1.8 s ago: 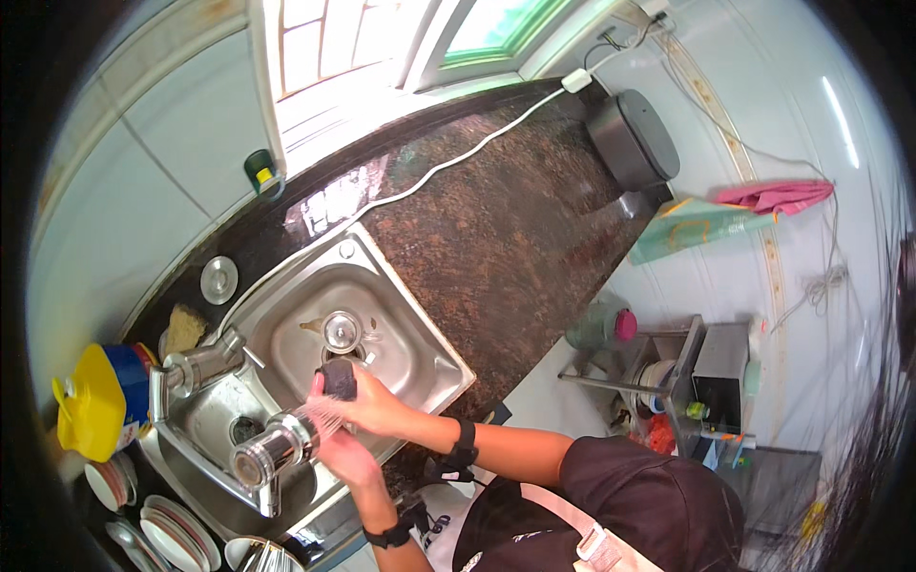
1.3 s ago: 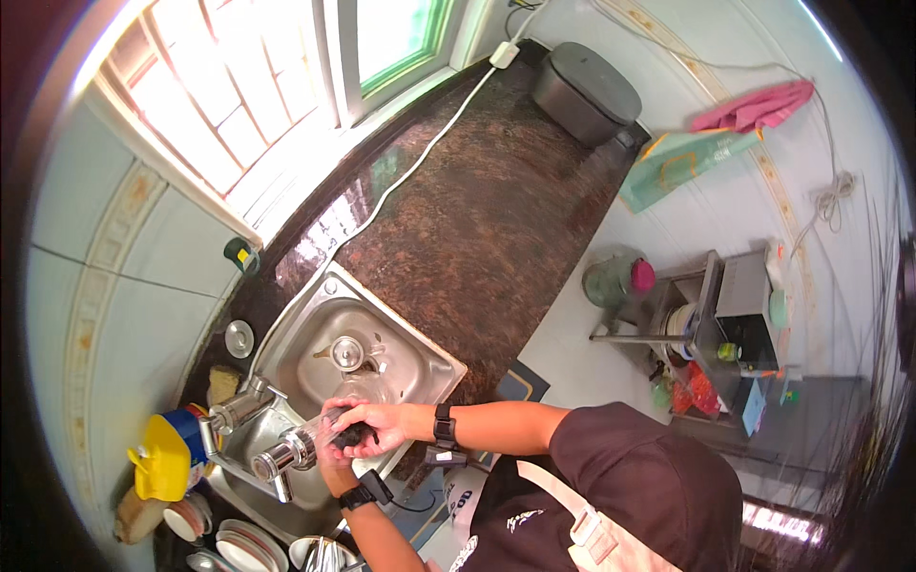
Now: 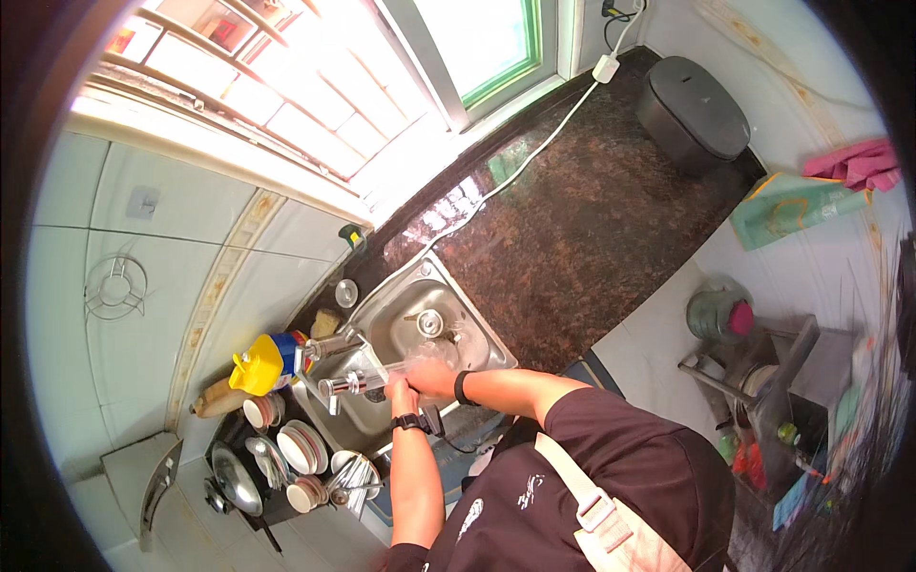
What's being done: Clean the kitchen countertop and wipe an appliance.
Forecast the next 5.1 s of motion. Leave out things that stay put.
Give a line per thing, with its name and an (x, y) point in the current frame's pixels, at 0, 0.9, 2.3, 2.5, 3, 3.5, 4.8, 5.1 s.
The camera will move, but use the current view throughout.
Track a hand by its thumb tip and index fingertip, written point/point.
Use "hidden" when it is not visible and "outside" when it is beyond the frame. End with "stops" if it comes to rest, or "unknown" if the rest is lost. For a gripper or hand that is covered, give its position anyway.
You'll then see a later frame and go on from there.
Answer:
dark gray cloth: hidden (404, 364) (431, 356) (432, 360) (442, 364) (441, 374) (429, 351) (427, 347)
left hand: (387, 367)/(396, 366) (384, 362)/(379, 354) (406, 343)/(415, 336) (406, 348)/(413, 339) (429, 343)/(434, 332) (429, 344)/(430, 334) (407, 341)/(410, 338) (390, 348)/(393, 342)
right hand: (413, 391)/(413, 381) (422, 369)/(395, 342) (420, 341)/(421, 336) (419, 348)/(420, 348) (414, 363)/(419, 371) (428, 372)/(429, 371) (424, 349)/(429, 344) (432, 317)/(437, 322)

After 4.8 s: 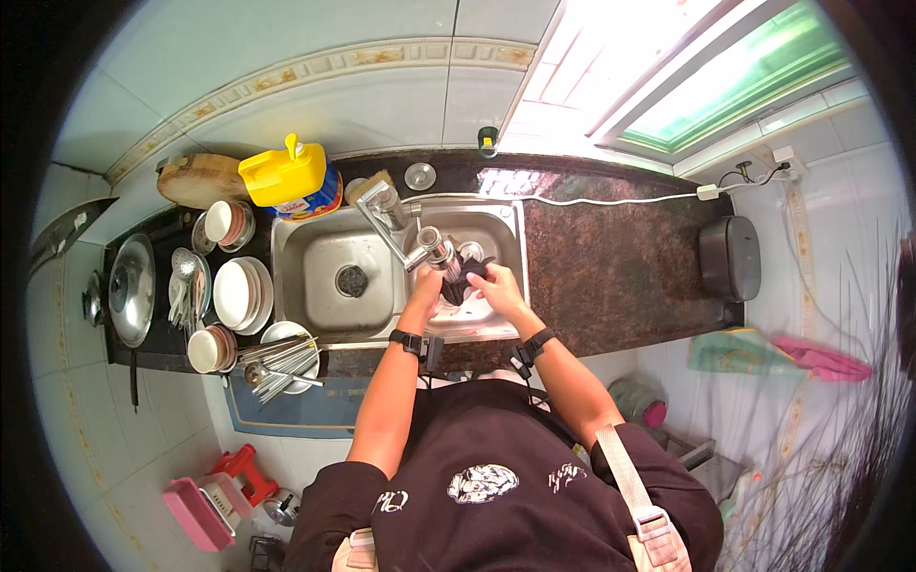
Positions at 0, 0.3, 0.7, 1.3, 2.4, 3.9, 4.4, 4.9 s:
dark gray cloth: (464, 280) (467, 276) (466, 265) (474, 272) (467, 276) (455, 283) (459, 276) (489, 247)
left hand: (449, 260)/(450, 258) (426, 254)/(432, 251) (472, 254)/(468, 244) (465, 253)/(457, 251) (460, 260)/(453, 249) (457, 265)/(469, 263) (444, 270)/(459, 269) (462, 271)/(469, 266)
right hand: (467, 275)/(468, 275) (501, 255)/(496, 262) (472, 270)/(475, 253) (476, 261)/(480, 250) (463, 260)/(465, 251) (436, 288)/(444, 281) (451, 263)/(457, 253) (488, 237)/(489, 230)

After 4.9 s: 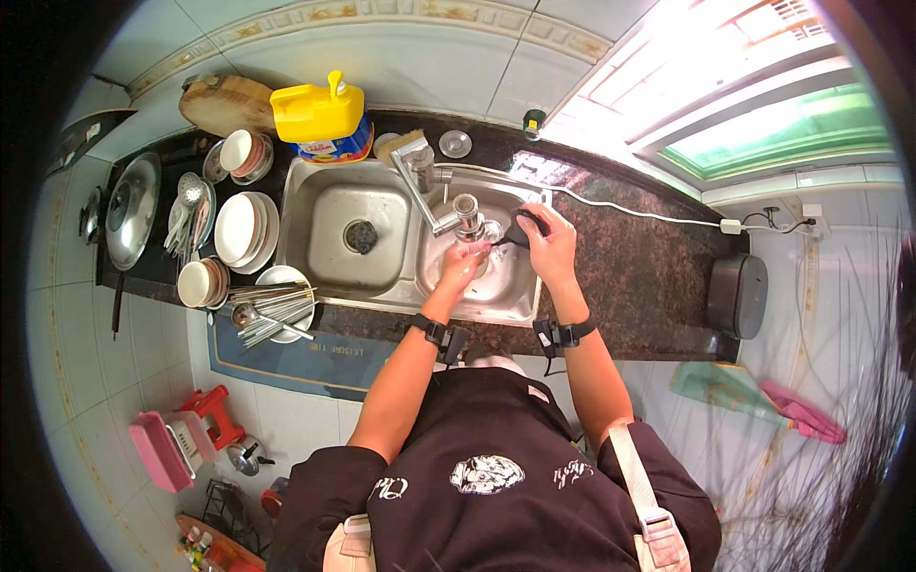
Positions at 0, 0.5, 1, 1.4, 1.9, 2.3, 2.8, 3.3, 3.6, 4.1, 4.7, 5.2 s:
dark gray cloth: (521, 229) (478, 263) (474, 266) (473, 267) (476, 272) (476, 265) (473, 272) (474, 284) (476, 280) (481, 274) (483, 290) (477, 273)
left hand: (484, 247)/(491, 244) (465, 235)/(482, 230) (451, 236)/(467, 233) (454, 244)/(461, 244) (467, 245)/(475, 241) (463, 241)/(478, 239) (476, 230)/(493, 226) (478, 244)/(480, 235) (478, 233)/(478, 227) (424, 238)/(439, 236) (443, 219)/(459, 218) (478, 254)/(475, 239)
right hand: (523, 219)/(525, 212) (481, 247)/(473, 238) (484, 225)/(478, 224) (481, 246)/(477, 236) (479, 259)/(470, 237) (462, 279)/(476, 242) (464, 272)/(455, 273) (457, 276)/(463, 277) (466, 273)/(466, 267) (471, 275)/(474, 253) (467, 272)/(467, 275) (465, 282)/(469, 283)

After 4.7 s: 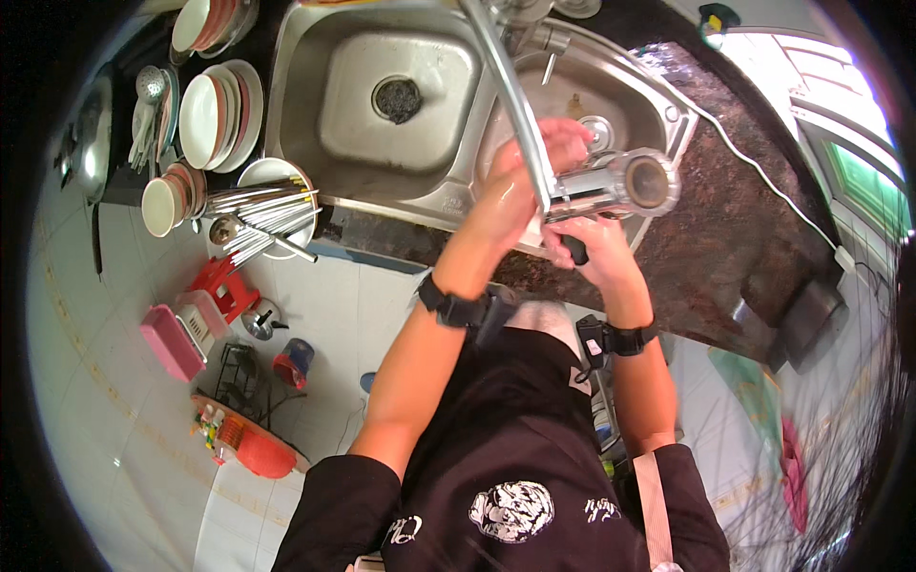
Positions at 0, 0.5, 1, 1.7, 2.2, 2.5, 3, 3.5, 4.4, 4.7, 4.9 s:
dark gray cloth: (574, 249) (567, 206) (561, 174) (541, 177) (486, 177) (465, 180) (427, 132) (577, 269) (700, 345) (707, 347) (684, 332)
left hand: (540, 125)/(566, 126) (572, 169)/(570, 141) (536, 119)/(546, 141) (521, 146)/(526, 151) (476, 145)/(479, 149) (478, 162)/(457, 147) (468, 159)/(455, 125) (620, 276)/(610, 245) (695, 359)/(709, 335) (699, 360)/(706, 338) (686, 341)/(689, 323)
right hand: (557, 213)/(555, 215) (544, 207)/(550, 209) (543, 185)/(548, 161) (572, 98)/(569, 108) (554, 70)/(551, 86) (583, 88)/(566, 97) (729, 287)/(708, 256) (637, 373)/(640, 364) (577, 489)/(576, 487) (627, 516)/(628, 515) (636, 503)/(637, 502)

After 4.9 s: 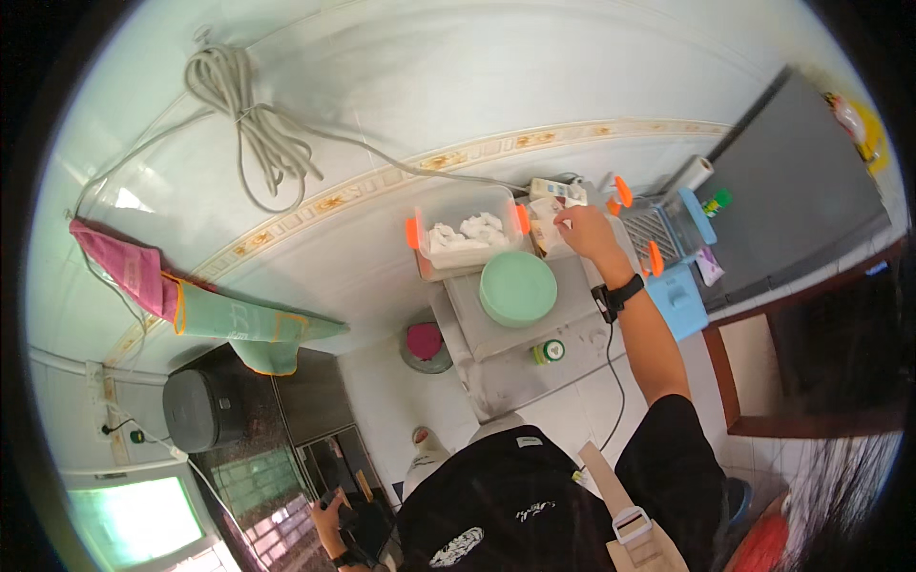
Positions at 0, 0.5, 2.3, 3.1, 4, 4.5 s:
dark gray cloth: (334, 508) (384, 546) (387, 542) (380, 534) (384, 541) (386, 540)
left hand: (335, 498)/(328, 500) (381, 529)/(375, 532) stops
right hand: (561, 226)/(560, 221) (562, 226)/(563, 217) (553, 229)/(552, 220) (558, 210)/(561, 205) (574, 220)/(572, 188) (569, 195)/(567, 189)

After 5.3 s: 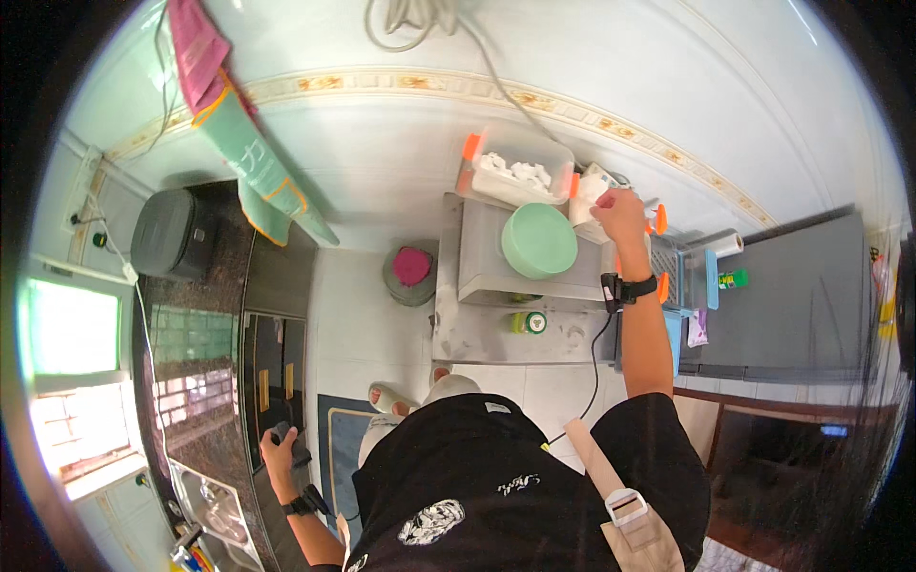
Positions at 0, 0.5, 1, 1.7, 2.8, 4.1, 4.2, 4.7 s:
dark gray cloth: (289, 443) (189, 425) (180, 450) (179, 443) hidden (190, 438) stops
white paper tissue: (594, 193) (458, 316) (260, 496) (268, 468) (256, 476) (293, 467) (274, 457) (292, 468)
left hand: (293, 429)/(283, 430) (178, 409)/(171, 404) (163, 436)/(157, 429) (157, 438)/(163, 430) unknown
right hand: (593, 207)/(601, 207) (669, 150)/(671, 141) (284, 501)/(261, 502) (270, 457)/(261, 458) (270, 475)/(246, 457) (298, 453)/(280, 454) (286, 453)/(266, 449) (297, 464)/(282, 464)

